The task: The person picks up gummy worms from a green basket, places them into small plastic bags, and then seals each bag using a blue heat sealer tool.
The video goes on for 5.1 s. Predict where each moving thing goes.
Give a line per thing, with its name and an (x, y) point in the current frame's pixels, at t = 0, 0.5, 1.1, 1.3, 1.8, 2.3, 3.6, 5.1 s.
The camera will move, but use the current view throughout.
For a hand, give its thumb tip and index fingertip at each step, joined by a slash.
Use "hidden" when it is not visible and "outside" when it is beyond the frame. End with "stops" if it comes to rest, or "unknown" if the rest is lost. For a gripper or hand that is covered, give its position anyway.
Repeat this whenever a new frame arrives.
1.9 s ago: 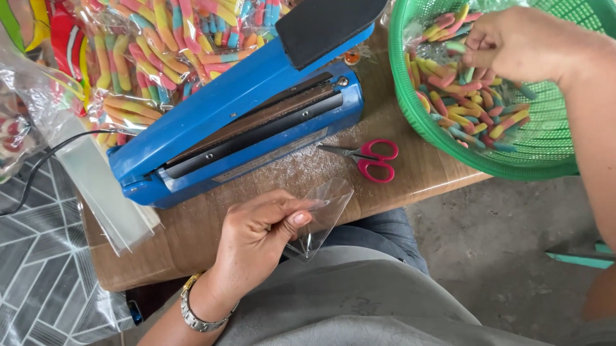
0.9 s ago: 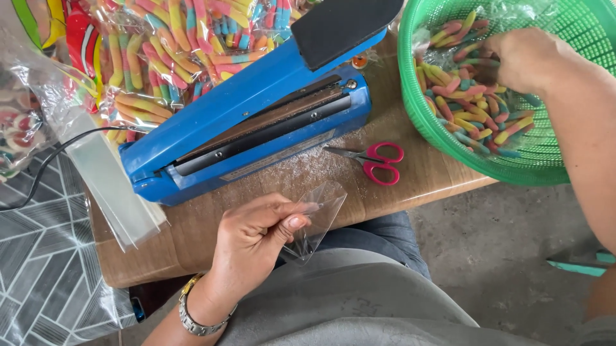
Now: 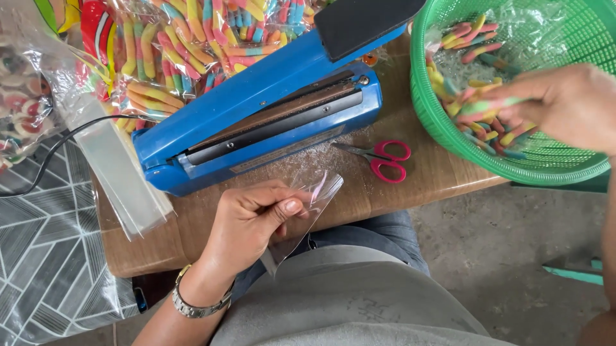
small clear plastic bag: (302, 217) (305, 228) (307, 231) (308, 232) (306, 229) (309, 224) (315, 221) (306, 209)
small bunch of gummy worms: (486, 102) (495, 120) (491, 133) (485, 132) (472, 77) (530, 104) (347, 180) (303, 195)
left hand: (297, 202)/(311, 196) (304, 208)/(316, 205) (308, 208)/(319, 204) (309, 210)/(321, 206) (307, 210)/(318, 206) (308, 205)/(317, 203) (315, 213)/(320, 191) (320, 206)/(325, 194)
right hand: (504, 115)/(486, 99) (562, 132)/(514, 128) (491, 157)/(496, 154) (501, 153)/(503, 158) (501, 100)/(490, 99) (512, 101)/(512, 88) (342, 195)/(321, 176) (310, 182)/(307, 176)

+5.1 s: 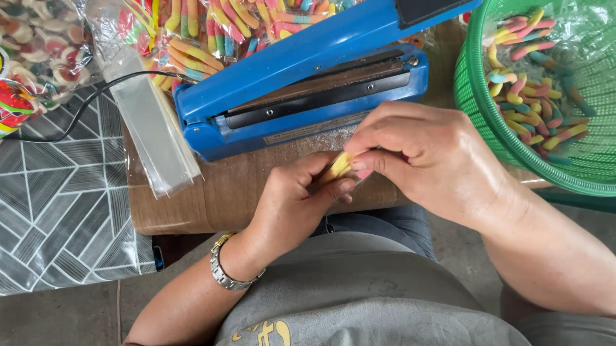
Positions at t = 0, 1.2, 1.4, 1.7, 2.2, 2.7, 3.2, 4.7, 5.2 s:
small clear plastic bag: (337, 185) (339, 193) (350, 189) (417, 192) (367, 177) (345, 166) (295, 121) (308, 118) (309, 124)
small bunch of gummy worms: (342, 168) (338, 187) (347, 187) (372, 187) (348, 189) (344, 163) (297, 127) (309, 124) (309, 128)
left hand: (353, 184)/(358, 172) (363, 211)/(341, 124) (359, 206)/(361, 151) (351, 199)/(354, 154) (357, 209)/(348, 197) (354, 187)/(342, 192) (311, 147)/(319, 155) (321, 135)/(320, 155) (321, 143)/(324, 150)
right hand: (350, 156)/(348, 148) (352, 170)/(347, 164) (362, 182)/(368, 186) (479, 180)/(483, 178) (380, 196)/(383, 147) (375, 148)/(400, 113) (304, 167)/(286, 90) unknown

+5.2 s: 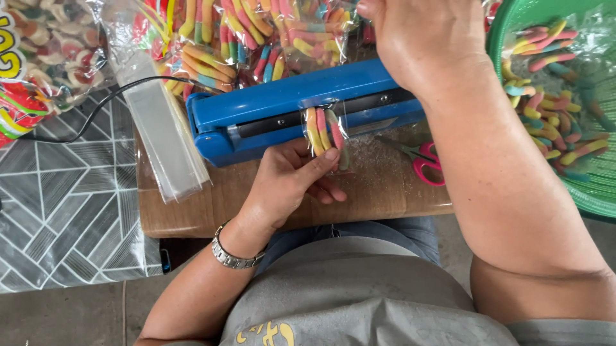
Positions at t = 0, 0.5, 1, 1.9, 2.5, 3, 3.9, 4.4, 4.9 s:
blue heat sealer: hidden (321, 106) (320, 105) (321, 107) (321, 103) (322, 97) (320, 86) stops

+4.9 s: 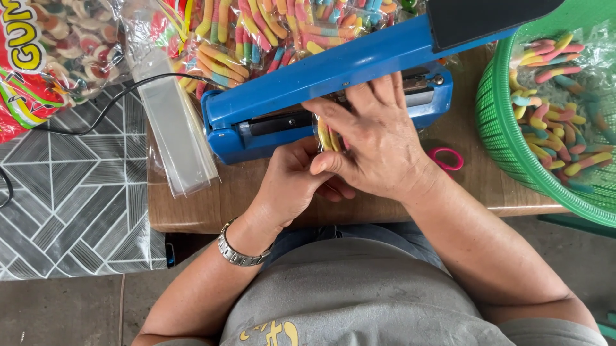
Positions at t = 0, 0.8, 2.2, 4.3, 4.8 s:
small clear plastic bag: (330, 130) (336, 130) (333, 137) (336, 144) (336, 143)
small bunch of gummy worms: (329, 136) (336, 138) (336, 150) stops
blue heat sealer: (333, 89) (333, 89) (333, 89) (328, 111) (329, 110)
left hand: (346, 158)/(346, 161) (344, 154)/(352, 151) (344, 171)/(343, 157) stops
right hand: (314, 173)/(300, 98) (370, 92)/(359, 97) (369, 126)/(369, 117) (399, 23)/(402, 7) (399, 22)/(407, 14)

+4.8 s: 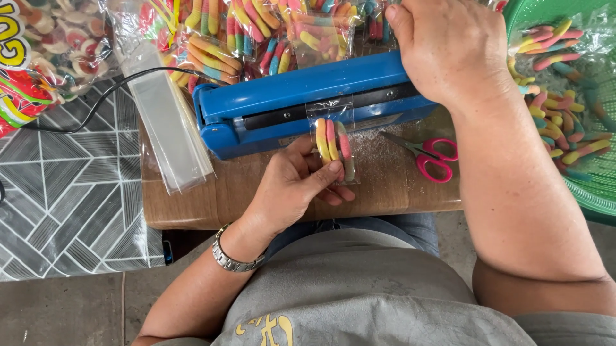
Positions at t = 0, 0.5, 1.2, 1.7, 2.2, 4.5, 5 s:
blue heat sealer: (325, 102) (327, 103) (329, 94) (329, 86) stops
right hand: (395, 9)/(403, 1) (397, 10)/outside (396, 6)/(408, 17) (503, 14)/outside outside unknown

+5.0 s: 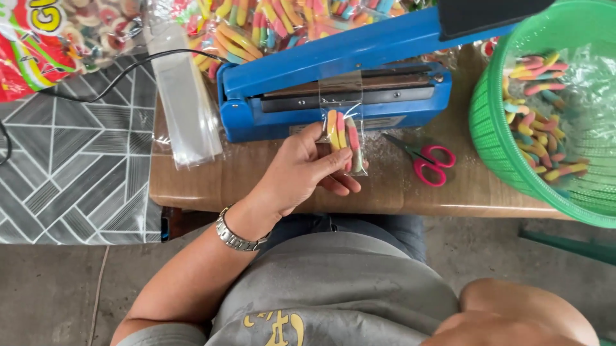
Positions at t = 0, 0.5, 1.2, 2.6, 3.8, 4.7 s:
small clear plastic bag: (342, 127) (343, 122) (346, 126) (346, 118) (344, 119) (364, 144)
small bunch of gummy worms: (344, 138) (345, 134) (346, 137) (346, 125) (343, 125) (355, 173)
left hand: (351, 152)/(350, 141) (352, 151)/(348, 146) (354, 153)/(352, 144) (350, 133)/(355, 93) (349, 132)/(352, 107) (352, 196)/(351, 168)

